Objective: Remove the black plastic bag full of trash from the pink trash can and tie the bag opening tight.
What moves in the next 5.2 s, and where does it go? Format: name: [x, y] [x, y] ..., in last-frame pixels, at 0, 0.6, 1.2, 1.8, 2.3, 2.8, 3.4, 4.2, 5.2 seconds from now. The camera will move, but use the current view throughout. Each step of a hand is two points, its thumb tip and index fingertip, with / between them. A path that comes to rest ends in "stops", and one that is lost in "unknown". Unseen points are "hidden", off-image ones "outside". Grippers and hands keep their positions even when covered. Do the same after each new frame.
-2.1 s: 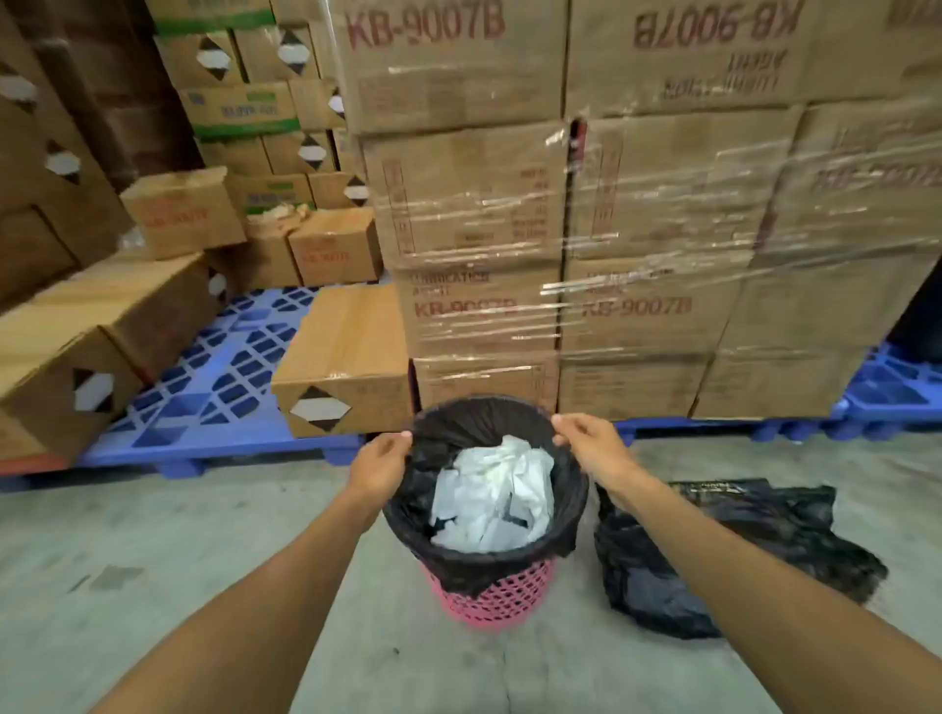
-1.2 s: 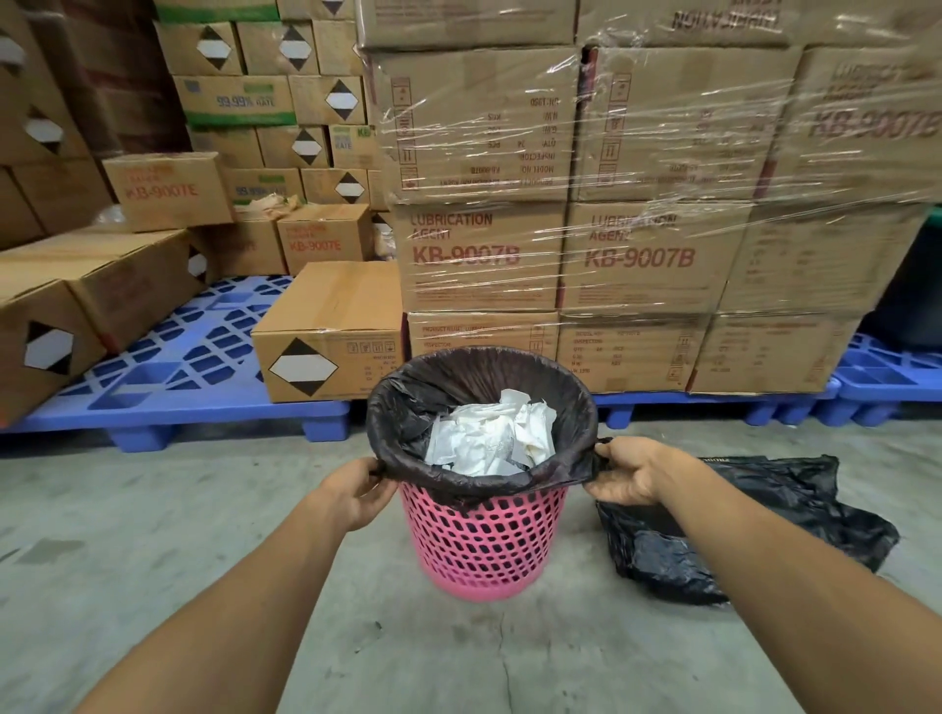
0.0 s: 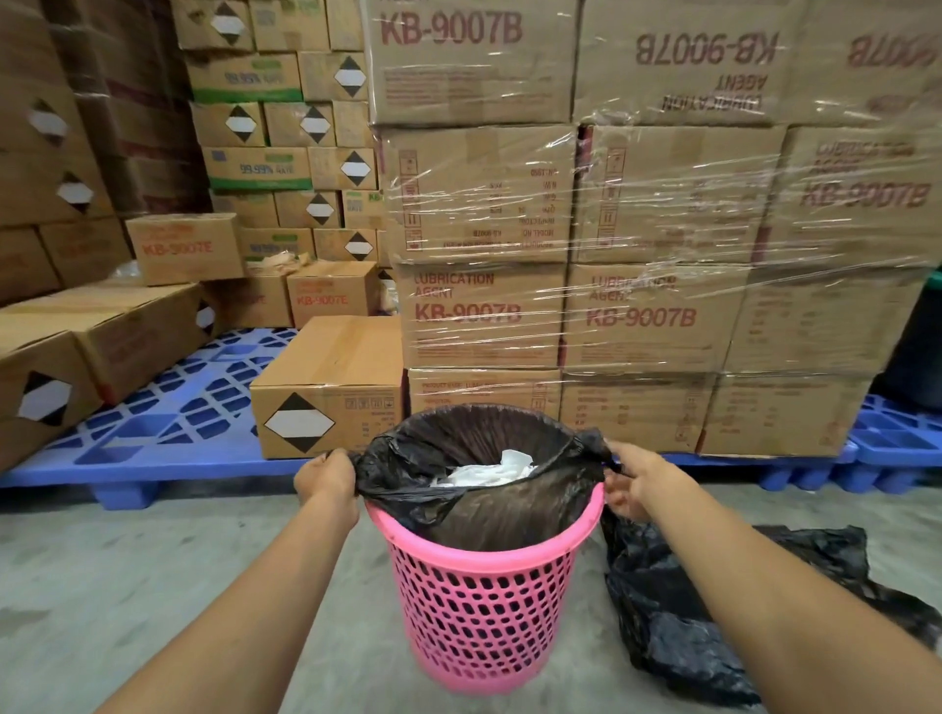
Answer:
black plastic bag full of trash: [483, 478] [471, 479] [475, 481] [485, 497] [498, 502] [486, 501] [491, 497] [482, 510] [501, 519]
left hand: [351, 459]/[348, 458] [411, 399]/[416, 391] [430, 364]/[430, 374] [465, 369]/[469, 333] [488, 432]/[471, 408] [438, 428]/[446, 430] [473, 419]/[461, 429] [386, 452]/[367, 466] [501, 471]/[501, 456]
right hand: [596, 445]/[600, 465] [513, 369]/[509, 347] [525, 375]/[525, 395] [505, 387]/[504, 370] [487, 400]/[487, 383] [485, 435]/[486, 446] [508, 420]/[510, 406] [608, 459]/[609, 456] [495, 404]/[481, 413]

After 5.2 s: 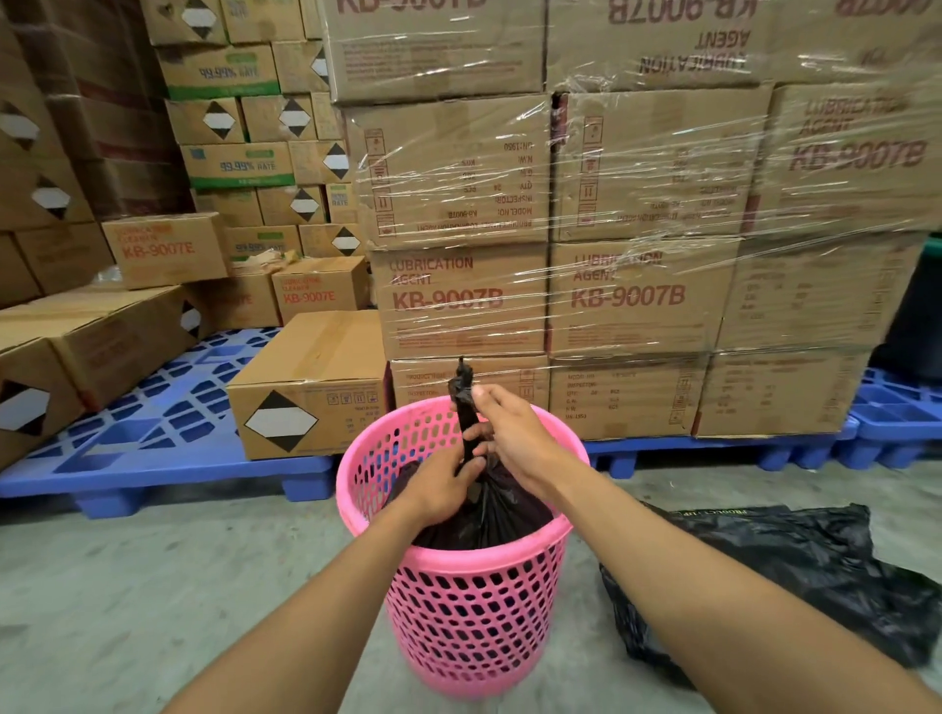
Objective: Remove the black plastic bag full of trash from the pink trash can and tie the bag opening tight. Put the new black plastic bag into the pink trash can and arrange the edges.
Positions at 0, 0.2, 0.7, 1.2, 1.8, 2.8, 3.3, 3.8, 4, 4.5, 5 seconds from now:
black plastic bag full of trash: [483, 511] [480, 503] [469, 469] [440, 355] [230, 433] [288, 597] [279, 631] [281, 632] [281, 635] [286, 598] [286, 598]
pink perforated trash can: [468, 571] [468, 571] [475, 569] [478, 554] [489, 550] [481, 541] [488, 538] [489, 549] [492, 553] [499, 545] [499, 536]
left hand: [482, 461]/[484, 446] [474, 452]/[476, 441] [420, 393]/[419, 385] [362, 215]/[355, 210] [75, 271]/[58, 283] [245, 508]/[236, 518] [292, 590]/[263, 578] [300, 581]/[289, 551] [307, 556]/[314, 540] [441, 490]/[423, 459] [695, 537]/[682, 524]
right hand: [470, 391]/[456, 401] [497, 432]/[505, 438] [492, 562]/[524, 554] [499, 552]/[506, 533] [504, 546]/[509, 538] [465, 551]/[449, 538] [484, 545]/[463, 522] [495, 556]/[473, 541] [491, 569]/[483, 550] [587, 484]/[577, 477] [754, 555]/[765, 542]

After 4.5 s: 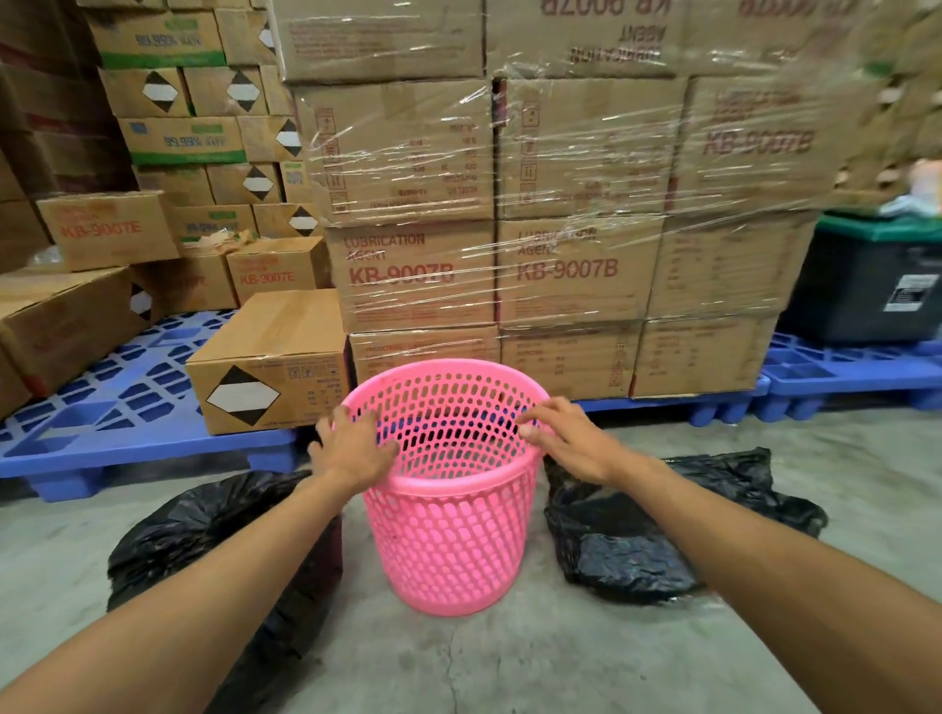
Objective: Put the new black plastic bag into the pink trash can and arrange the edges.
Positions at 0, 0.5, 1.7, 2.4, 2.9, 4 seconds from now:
empty black plastic bag: [677, 523] [677, 523] [676, 521] [635, 300] [440, 324] [443, 412]
left hand: [396, 443]/[380, 418] [615, 471]/[607, 463] [617, 450]/[572, 462] [558, 252]/[548, 230] [378, 300]/[367, 319] [345, 414]/[361, 392]
right hand: [520, 428]/[515, 425] [669, 488]/[680, 479] [761, 510]/[779, 516] [736, 263]/[785, 250] [509, 334]/[519, 320] [528, 390]/[518, 344]

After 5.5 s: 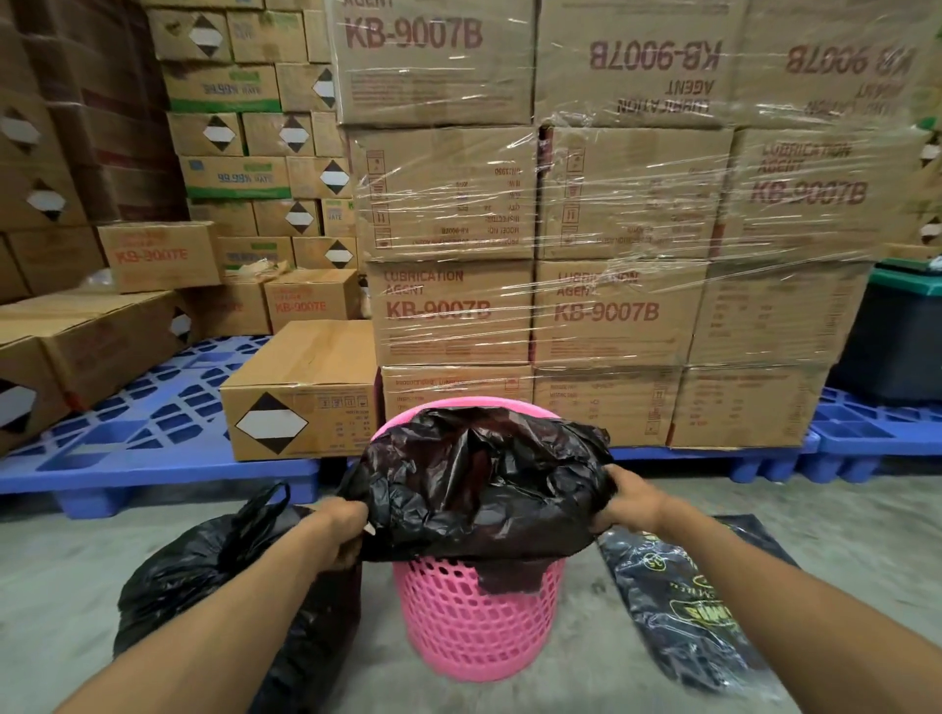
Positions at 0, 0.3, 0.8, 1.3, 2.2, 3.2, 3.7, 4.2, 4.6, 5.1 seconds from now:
empty black plastic bag: [478, 490] [480, 487] [481, 488] [479, 493] [476, 498] [476, 506] [480, 501] [478, 496] [476, 498] [494, 504]
pink perforated trash can: [478, 581] [478, 581] [478, 581] [478, 581] [478, 581] hidden hidden [481, 608] [479, 604] [492, 616]
left hand: [355, 518]/[364, 524] [339, 470]/[351, 490] [371, 443]/[372, 445] [370, 432]/[376, 445] [417, 408]/[419, 397] [420, 416]/[416, 428] [390, 424]/[394, 430] [398, 472]/[380, 436] [396, 476]/[381, 438] [400, 470]/[395, 438]
right hand: [586, 529]/[588, 490] [606, 451]/[594, 479] [587, 438]/[586, 431] [590, 451]/[583, 446] [546, 409]/[542, 414] unknown

